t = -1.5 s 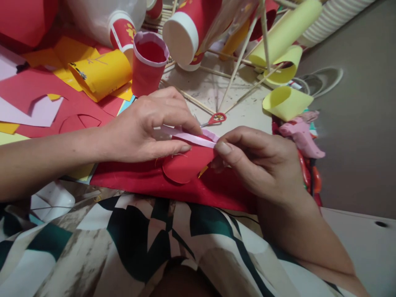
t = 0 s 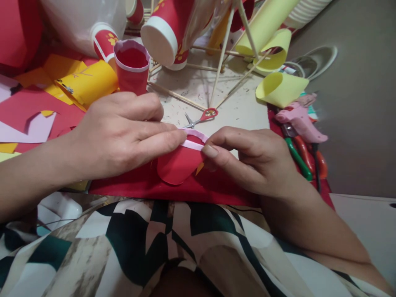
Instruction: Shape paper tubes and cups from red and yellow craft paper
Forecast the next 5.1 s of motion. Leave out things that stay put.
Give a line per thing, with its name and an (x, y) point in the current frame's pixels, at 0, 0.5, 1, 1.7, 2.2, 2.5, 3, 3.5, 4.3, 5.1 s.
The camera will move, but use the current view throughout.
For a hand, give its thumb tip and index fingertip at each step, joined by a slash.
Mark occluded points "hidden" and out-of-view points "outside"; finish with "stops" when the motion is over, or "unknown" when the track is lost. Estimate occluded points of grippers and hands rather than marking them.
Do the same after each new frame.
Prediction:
red paper cup with pink rim: (181, 158) (181, 160) (183, 160) (183, 161) (185, 160) (186, 161) (184, 162) (186, 162) (191, 160) (193, 150)
left hand: (171, 142)/(182, 145) (168, 145)/(171, 148) (174, 159)/(182, 156) (174, 159)/(178, 155) (179, 171)/(179, 156) (181, 169)/(179, 157) (179, 162)/(179, 162) (181, 164)/(184, 162) (185, 168)/(187, 167) (184, 160)/(180, 160)
right hand: (203, 152)/(208, 164) (201, 156)/(206, 165) (203, 155)/(207, 166) (205, 155)/(210, 166) (201, 157)/(210, 167) (201, 157)/(211, 168) (202, 160)/(213, 173) (200, 162)/(215, 174) (205, 165)/(201, 171) (196, 158)/(196, 162)

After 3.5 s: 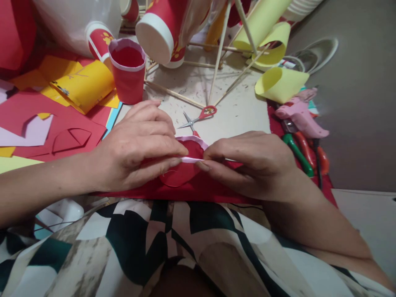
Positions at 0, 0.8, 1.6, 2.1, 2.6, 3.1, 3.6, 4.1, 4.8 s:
red paper cup with pink rim: (183, 162) (188, 159) (191, 150) (191, 146) (190, 144) (188, 148) (181, 149) (183, 150) (183, 154)
left hand: (178, 165)/(182, 162) (182, 168)/(184, 167) (182, 160)/(178, 160) (182, 162)/(206, 133) (181, 140)/(196, 135) (188, 145)/(207, 138) (181, 144)/(199, 141) (182, 150)/(201, 145) (184, 152)/(202, 149)
right hand: (197, 162)/(213, 173) (202, 165)/(198, 171) (193, 157)/(194, 162) (195, 155)/(196, 161) (204, 144)/(207, 154) (203, 149)/(198, 149) (204, 150)/(198, 152) (205, 153)/(203, 160) (206, 155)/(200, 162)

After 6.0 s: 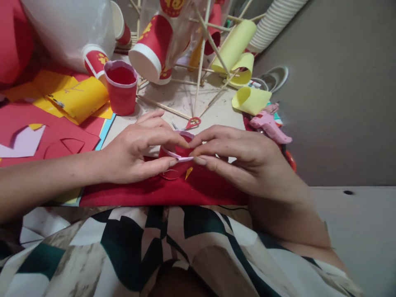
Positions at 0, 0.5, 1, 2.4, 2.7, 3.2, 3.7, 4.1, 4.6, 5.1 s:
red paper cup with pink rim: (176, 158) (179, 157) (180, 154) (175, 155) (172, 152) (176, 149) (179, 144) stops
left hand: (174, 160)/(186, 152) (175, 160)/(191, 150) (176, 161)/(190, 149) (177, 155)/(180, 161) (176, 147)/(178, 149) (180, 145)/(170, 148) (175, 137)/(173, 139) (173, 128)/(176, 138) (172, 143)/(178, 127) (172, 140)/(182, 133)
right hand: (196, 160)/(191, 164) (189, 163)/(190, 166) (187, 164)/(186, 163) (191, 165)/(181, 155) (190, 156)/(185, 155) (188, 148)/(187, 152) (182, 150)/(182, 141) (181, 142)/(179, 138) (181, 138)/(183, 140) (183, 137)/(181, 138)

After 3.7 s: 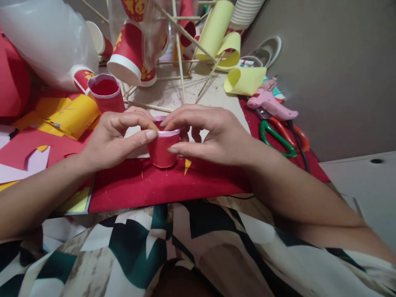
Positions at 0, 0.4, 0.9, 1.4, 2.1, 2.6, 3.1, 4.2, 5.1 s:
left hand: (158, 137)/(158, 140) (155, 130)/(159, 138) (160, 143)/(160, 127) (158, 140)/(164, 132) (154, 131)/(163, 126) (153, 142)/(165, 136) (154, 145)/(164, 137) (155, 151)/(159, 145) (150, 157)/(151, 162)
right hand: (168, 148)/(167, 140) (167, 141)/(165, 137) (166, 137)/(169, 139) (168, 136)/(167, 137) (166, 134)/(163, 130) (168, 136)/(166, 133) (170, 137)/(170, 142) (165, 149)/(170, 151) (167, 127)/(169, 136)

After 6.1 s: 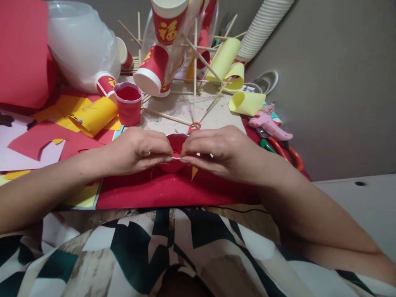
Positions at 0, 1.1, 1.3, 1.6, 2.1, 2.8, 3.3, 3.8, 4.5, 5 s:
red paper cup with pink rim: (175, 153) (169, 144) (168, 147) (165, 148) (168, 154) (164, 157) (165, 157) (165, 155) (169, 152) (179, 168)
left hand: (170, 159)/(167, 164) (173, 157)/(172, 158) (172, 160)/(174, 153) (170, 154)/(166, 156) (165, 148)/(164, 150) (170, 154)/(173, 150) (172, 153)/(166, 158) (169, 154)/(174, 147) (161, 116)/(164, 115) (165, 128)/(177, 131)
right hand: (182, 159)/(185, 162) (181, 157)/(176, 157) (184, 158)/(182, 160) (178, 154)/(173, 149) (181, 145)/(179, 147) (174, 152)/(175, 157) (176, 154)/(176, 158) (179, 148)/(181, 153) (183, 145)/(186, 150) (202, 150)/(203, 153)

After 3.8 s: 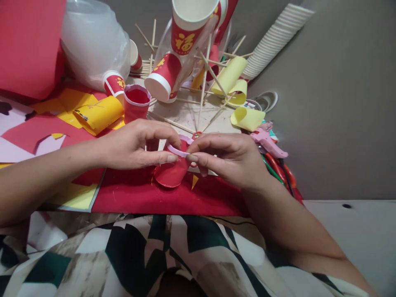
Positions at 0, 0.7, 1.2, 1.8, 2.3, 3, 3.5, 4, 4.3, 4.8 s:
red paper cup with pink rim: (173, 163) (177, 160) (187, 177) (180, 159) (176, 143) (167, 157) (169, 161) (178, 145) (175, 146) (168, 141)
left hand: (178, 162)/(182, 155) (176, 123)/(178, 123) (178, 136)/(188, 140) (175, 159)/(167, 166) (173, 155)/(167, 155) (165, 140)/(162, 145) (163, 144)/(159, 154) (177, 148)/(187, 125) (178, 166)/(183, 134) (177, 162)/(174, 122)
right hand: (187, 156)/(189, 162) (192, 154)/(194, 159) (213, 162)/(212, 165) (202, 153)/(196, 138) (190, 153)/(178, 143) (189, 153)/(180, 147) (176, 143)/(174, 149) (187, 129)/(187, 138) (182, 130)/(180, 136) (169, 151)/(173, 148)

